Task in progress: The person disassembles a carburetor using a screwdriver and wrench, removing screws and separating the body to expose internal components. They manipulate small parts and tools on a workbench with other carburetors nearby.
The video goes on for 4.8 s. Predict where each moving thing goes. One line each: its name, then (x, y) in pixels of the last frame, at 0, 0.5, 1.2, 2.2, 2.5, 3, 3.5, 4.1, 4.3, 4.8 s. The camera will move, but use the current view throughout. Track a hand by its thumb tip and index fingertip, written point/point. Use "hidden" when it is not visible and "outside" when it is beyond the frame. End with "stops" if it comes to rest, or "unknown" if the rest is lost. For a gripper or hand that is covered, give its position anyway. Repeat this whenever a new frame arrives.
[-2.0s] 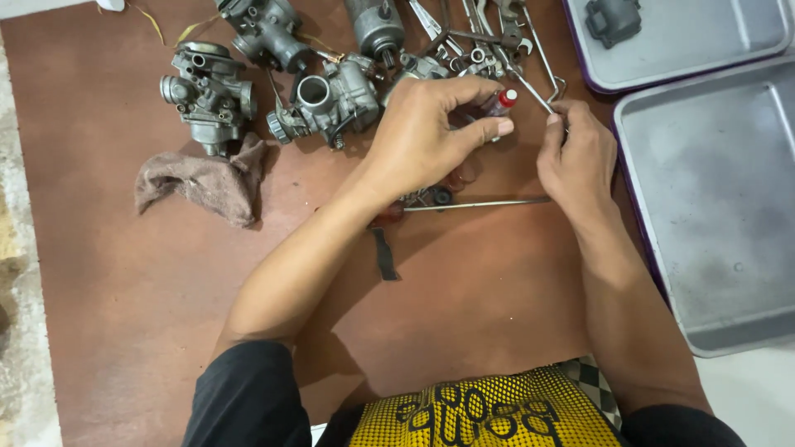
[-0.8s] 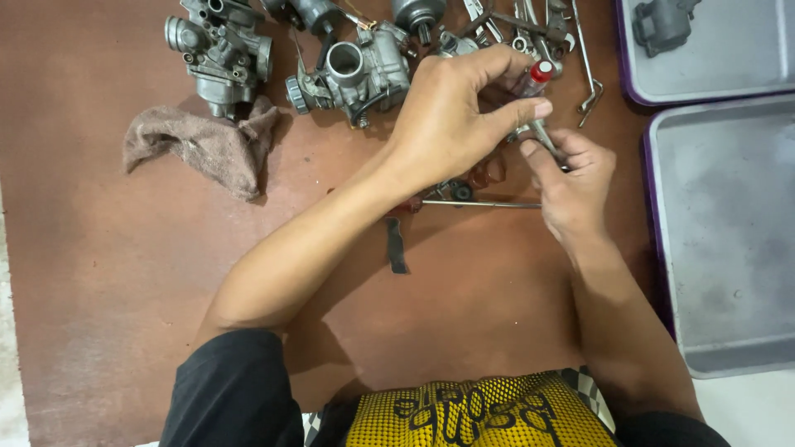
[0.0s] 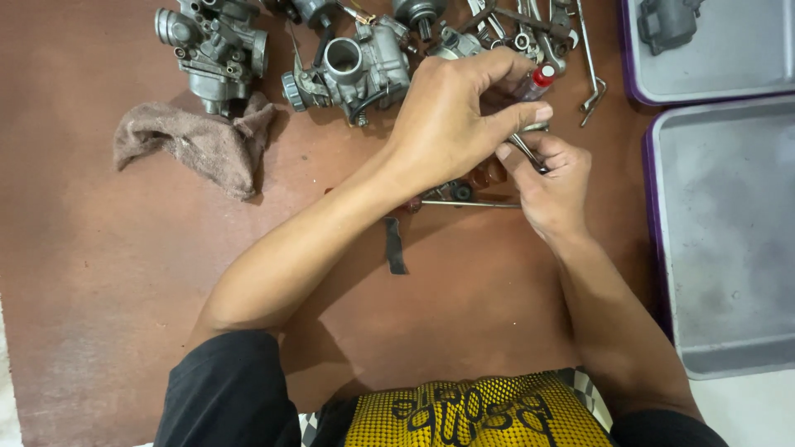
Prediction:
silver combination wrench: (522, 145) (522, 144) (518, 144) (519, 147) (518, 147) (518, 147) (622, 96) (625, 72) (578, 99) (601, 97)
left hand: (544, 112)/(528, 80) (547, 112)/(527, 83) (541, 110)/(519, 87) (544, 116)/(522, 90) (545, 117)/(526, 86) (544, 115)/(524, 86) (549, 116)/(535, 84) (545, 115)/(534, 87) (544, 119)/(527, 96) (550, 122)/(541, 89)
right hand: (504, 148)/(502, 145) (510, 150)/(506, 146) (506, 152)/(503, 149) (508, 151)/(502, 148) (505, 152)/(501, 149) (505, 152)/(499, 150) (649, 136)/(642, 102) (632, 144)/(634, 97) (615, 149)/(606, 104) (613, 149)/(612, 106)

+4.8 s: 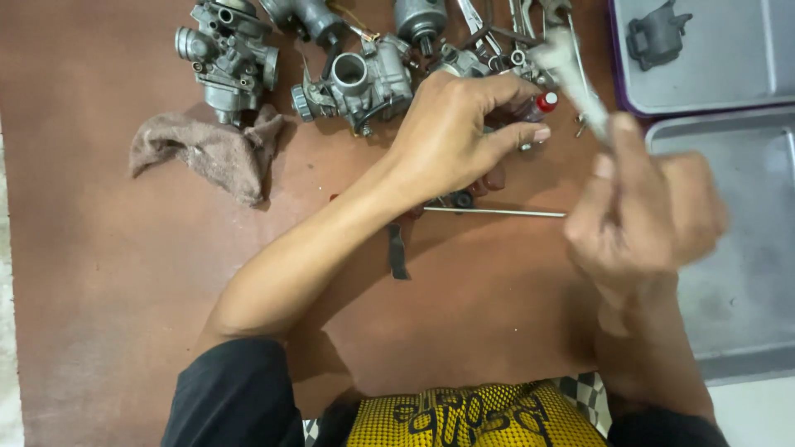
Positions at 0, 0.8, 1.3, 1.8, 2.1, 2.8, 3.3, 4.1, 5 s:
clear screwdriver with red cap: (534, 109) (499, 55) (489, 47) (479, 40) (478, 41) (470, 34) (456, 19) stops
silver combination wrench: (589, 106) (584, 117) (550, 135) (555, 122) stops
open carburetor body with red-brown floats: (487, 179) (487, 179) (487, 179) (487, 179) (468, 147) (480, 148) (476, 139) stops
left hand: (544, 131)/(535, 101) (520, 70)/(507, 39) (507, 63)/(495, 31) (498, 54)/(487, 21) (497, 54)/(486, 24) (489, 50)/(471, 28) (477, 70)/outside (474, 95)/(483, 88) (469, 103)/(464, 95)
right hand: (603, 157)/(601, 115) (597, 138)/(593, 130) (539, 157)/(554, 146) (539, 149)/(554, 123) (505, 147)/(503, 127) (520, 113)/(514, 108) (505, 94)/(499, 94) (497, 94)/(492, 76) (507, 140)/(513, 137)

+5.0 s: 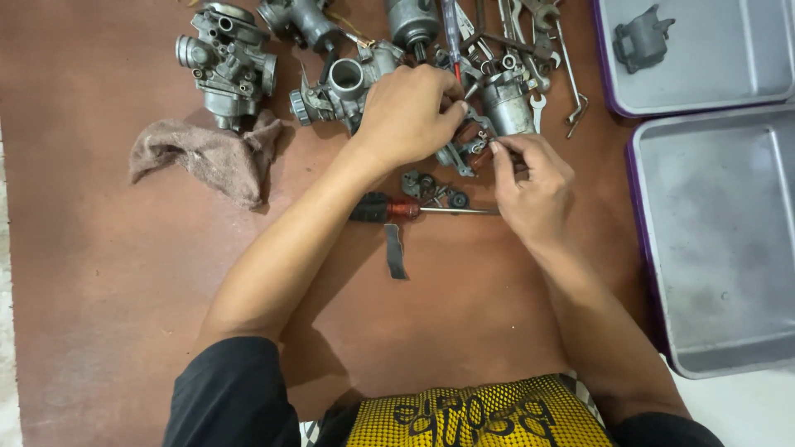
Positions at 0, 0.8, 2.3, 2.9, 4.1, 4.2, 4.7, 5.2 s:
open carburetor body with red-brown floats: (463, 144) (465, 149) (478, 136) (475, 135) (473, 135) stops
left hand: (460, 108)/(455, 101) (473, 117)/(454, 103) stops
right hand: (498, 142)/(503, 139) (491, 154)/(502, 147) (576, 26)/(566, 10) (555, 34)/(541, 12) (569, 24)/(570, 12) (580, 11)/(577, 8) outside (530, 105)/(511, 87)

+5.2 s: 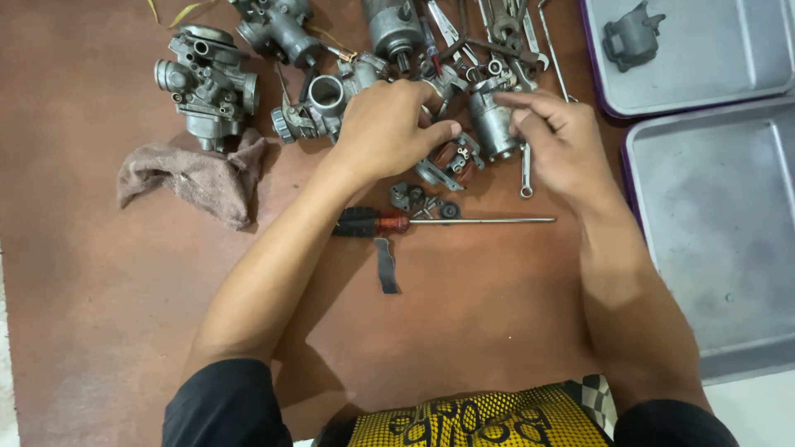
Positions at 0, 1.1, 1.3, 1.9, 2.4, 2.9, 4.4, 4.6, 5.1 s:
dark Y-shaped socket wrench: (465, 38) (465, 38) (465, 38) (465, 38) (465, 38) (465, 38) (474, 48) (474, 47) (485, 19)
left hand: (454, 131)/(432, 117) (452, 132)/(433, 117) (452, 132)/(432, 117) (454, 132)/(433, 118) (454, 133)/(434, 119) (454, 133)/(434, 120) (454, 144)/(428, 132) stops
right hand: (514, 121)/(494, 103) (540, 29)/outside (544, 32)/(527, 4) (508, 27)/(524, 7) (490, 28)/(512, 16) (498, 35)/(535, 6) (481, 38)/(503, 38) (482, 39)/(499, 36) (499, 25)/(509, 13)

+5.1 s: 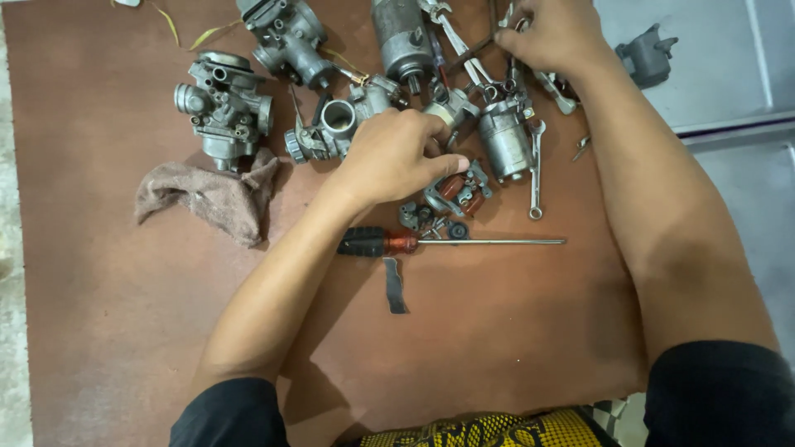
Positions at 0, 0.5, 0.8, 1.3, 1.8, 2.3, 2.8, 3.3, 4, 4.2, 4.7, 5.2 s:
thin metal pin: hidden (619, 49) (562, 67) (485, 157) (479, 163) (478, 163) (477, 170) (548, 127) (550, 131) (549, 136) (547, 146) (554, 156)
left hand: (463, 166)/(435, 153) (462, 163)/(436, 148) (464, 164)/(436, 149) (467, 164)/(442, 148) (467, 165)/(442, 148) (471, 166)/(448, 147) (471, 167)/(450, 149) (469, 162)/(447, 144) (470, 149)/(447, 140) stops
right hand: (507, 43)/(518, 31) (611, 3)/(607, 21) (575, 46)/(568, 53) (496, 155)/(487, 144) (490, 159)/(490, 151) (485, 158)/(479, 152) (489, 160)/(477, 158) (559, 126)/(563, 120) (546, 141)/(550, 132) (549, 141)/(553, 134) (547, 153)/(551, 139) (494, 182)/(499, 171)

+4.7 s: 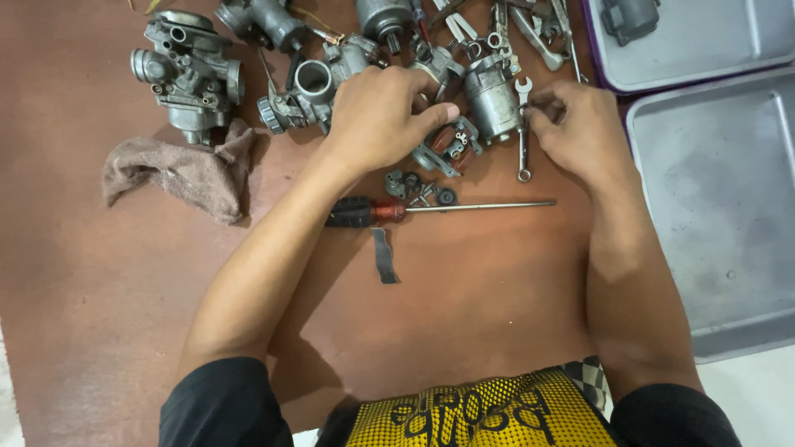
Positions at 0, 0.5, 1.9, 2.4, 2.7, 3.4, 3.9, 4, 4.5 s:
thin metal pin: (532, 107) (537, 115) (537, 115) (540, 118) (540, 116) (540, 124) (542, 121) stops
right hand: (531, 115)/(535, 100) (478, 146)/(482, 134) (597, 111)/(584, 105) (537, 137)/(548, 125) (545, 131)/(552, 128) (545, 136)/(554, 132) (548, 134)/(553, 127) (548, 134)/(552, 125) (538, 123)/(552, 121)

